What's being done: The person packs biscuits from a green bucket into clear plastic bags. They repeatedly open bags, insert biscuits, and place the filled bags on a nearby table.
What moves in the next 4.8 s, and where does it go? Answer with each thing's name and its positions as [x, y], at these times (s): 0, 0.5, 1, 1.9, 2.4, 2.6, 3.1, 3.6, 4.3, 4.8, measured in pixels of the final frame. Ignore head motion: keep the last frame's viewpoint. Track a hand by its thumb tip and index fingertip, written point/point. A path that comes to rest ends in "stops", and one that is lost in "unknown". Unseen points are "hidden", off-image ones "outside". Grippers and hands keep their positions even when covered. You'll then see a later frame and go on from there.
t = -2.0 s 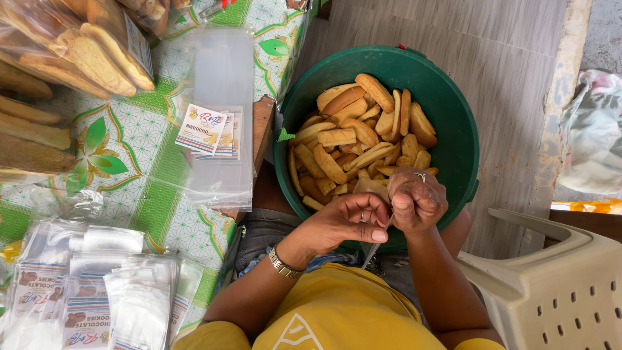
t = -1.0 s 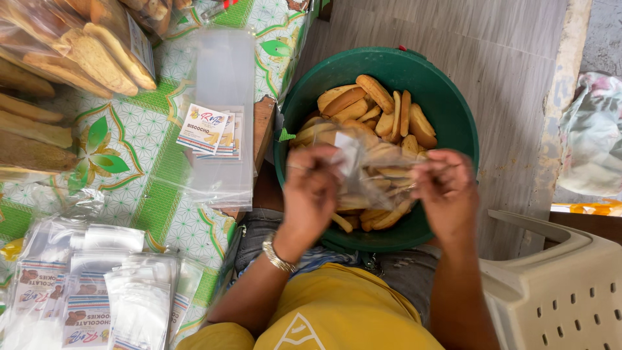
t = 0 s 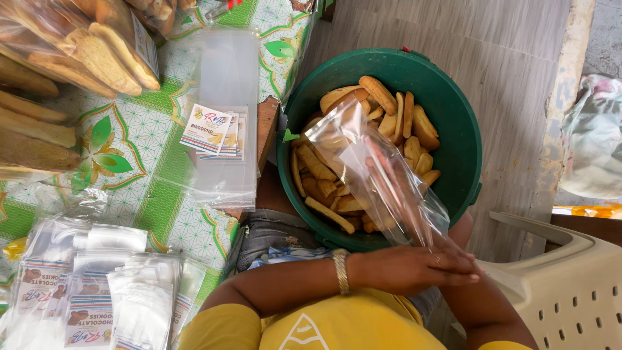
clear plastic bag with label: [374, 175] [418, 213] [427, 230] [424, 220] [414, 227] [409, 220] [417, 250] [344, 149] [344, 142] [342, 142]
left hand: [434, 280]/[472, 275] [354, 144]/[365, 145] [354, 155]/[375, 159] [353, 178]/[367, 157] [355, 166]/[370, 166] [345, 168]/[357, 155] [365, 234]/[375, 175] [264, 155]/[320, 144] [267, 143]/[311, 129] [268, 143]/[311, 129]
right hand: [384, 158]/[371, 138] [372, 197]/[369, 166] [370, 209]/[360, 184] [396, 187]/[371, 176] [360, 201]/[348, 185] [365, 199]/[353, 185] [371, 218]/[352, 207] [430, 136]/[430, 127] [379, 159]/[378, 137] [371, 205]/[362, 186]

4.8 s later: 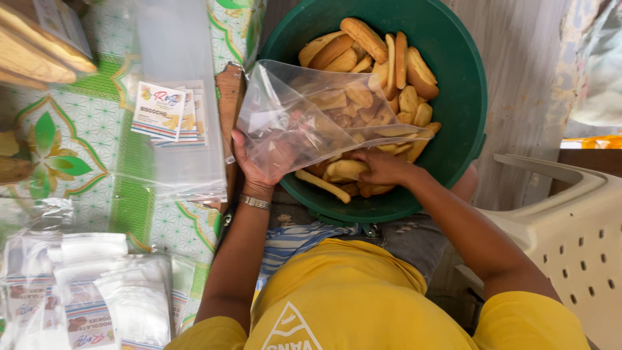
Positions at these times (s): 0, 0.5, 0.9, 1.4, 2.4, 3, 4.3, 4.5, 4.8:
clear plastic bag with label: [319, 119] [323, 120] [325, 119] [321, 116] [319, 118] [324, 122] [357, 158] [352, 146] [357, 159]
first bunch of golden biscuits: [347, 170] [367, 145] [331, 180] [327, 181] [397, 110] [338, 157] [421, 140] [359, 143] [325, 155]
left hand: [230, 132]/[283, 104] [233, 133]/[284, 105] [234, 134]/[287, 107] [230, 136]/[283, 107] [228, 137]/[281, 108] [232, 138]/[284, 110] [268, 147]/[289, 104] [258, 135]/[288, 109] [251, 135]/[290, 108]
right hand: [361, 179]/[351, 158] [363, 160]/[366, 138] [331, 182]/[329, 158] [335, 197]/[336, 170] [390, 133]/[384, 125] [344, 176]/[346, 145] [448, 171]/[438, 133] [398, 175]/[371, 152] [419, 226]/[397, 207]

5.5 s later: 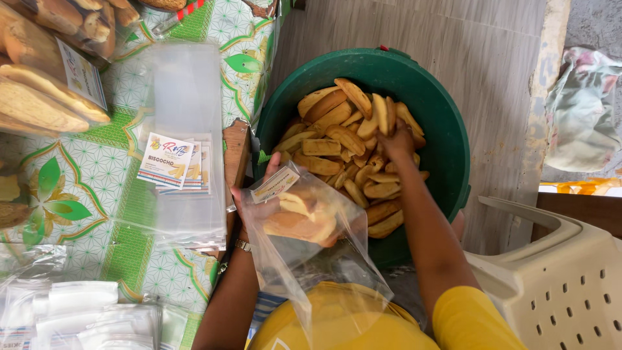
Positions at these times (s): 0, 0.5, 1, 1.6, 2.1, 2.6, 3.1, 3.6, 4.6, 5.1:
clear plastic bag with label: [313, 238] [303, 244] [302, 244] [307, 243] [327, 222] [354, 187] [359, 208] [308, 244] [304, 250] [304, 251]
first bunch of golden biscuits: [301, 217] [299, 223] [297, 221] [298, 220] [304, 209] [321, 196] [322, 214] [279, 231] [275, 232] [275, 235]
second bunch of golden biscuits: [383, 114] [365, 93] [372, 101] [330, 142] [322, 139] [520, 170] [331, 204] [307, 215] [307, 219] [308, 221]
third bunch of golden biscuits: hidden hidden hidden hidden hidden hidden hidden hidden [386, 142] [398, 129]
left hand: [226, 188]/[280, 155] [225, 189]/[280, 155] [221, 189]/[280, 155] [223, 188]/[279, 154] [228, 188]/[277, 154] [252, 184]/[285, 156] [269, 192]/[295, 159] [221, 191]/[277, 160] stops
right hand: [376, 131]/[397, 116] [379, 108]/[391, 100] [371, 115]/[393, 101] [344, 143]/[359, 121] [334, 151]/[344, 127] [517, 195]/[549, 153] [361, 229]/[352, 188] [413, 118]/[415, 119] [381, 158]/[395, 144] [389, 156]/[406, 131]

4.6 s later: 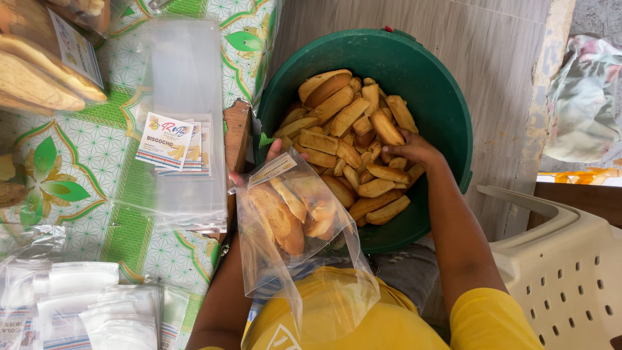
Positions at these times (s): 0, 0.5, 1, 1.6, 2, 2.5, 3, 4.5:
clear plastic bag with label: [306, 233] [306, 234] [306, 234] [332, 204] [351, 174] [345, 178] [336, 188] [382, 214]
first bunch of golden biscuits: [277, 216] [277, 218] [277, 218] [290, 201] [305, 195] [297, 197] [300, 203] [338, 231]
second bunch of golden biscuits: [309, 202] [310, 205] [309, 204] [317, 184] [321, 169] [315, 169] [318, 174] [353, 212]
third bunch of golden biscuits: [387, 127] [400, 114] [381, 106] [383, 180] [503, 162] [554, 180] [460, 220] [366, 186]
left hand: [225, 174]/[282, 141] [224, 177]/[280, 142] [223, 175]/[279, 142] [228, 174]/[277, 138] [242, 179]/[272, 136] [226, 180]/[269, 137] [228, 192]/[266, 142] [305, 228]/[303, 149]
right hand: [382, 143]/[396, 130] [390, 141]/[407, 116] [390, 117]/[390, 104] [387, 187]/[385, 166] [511, 193]/[523, 171] [595, 224]/[608, 187] [488, 250]/[508, 218] [414, 215]/[420, 180]

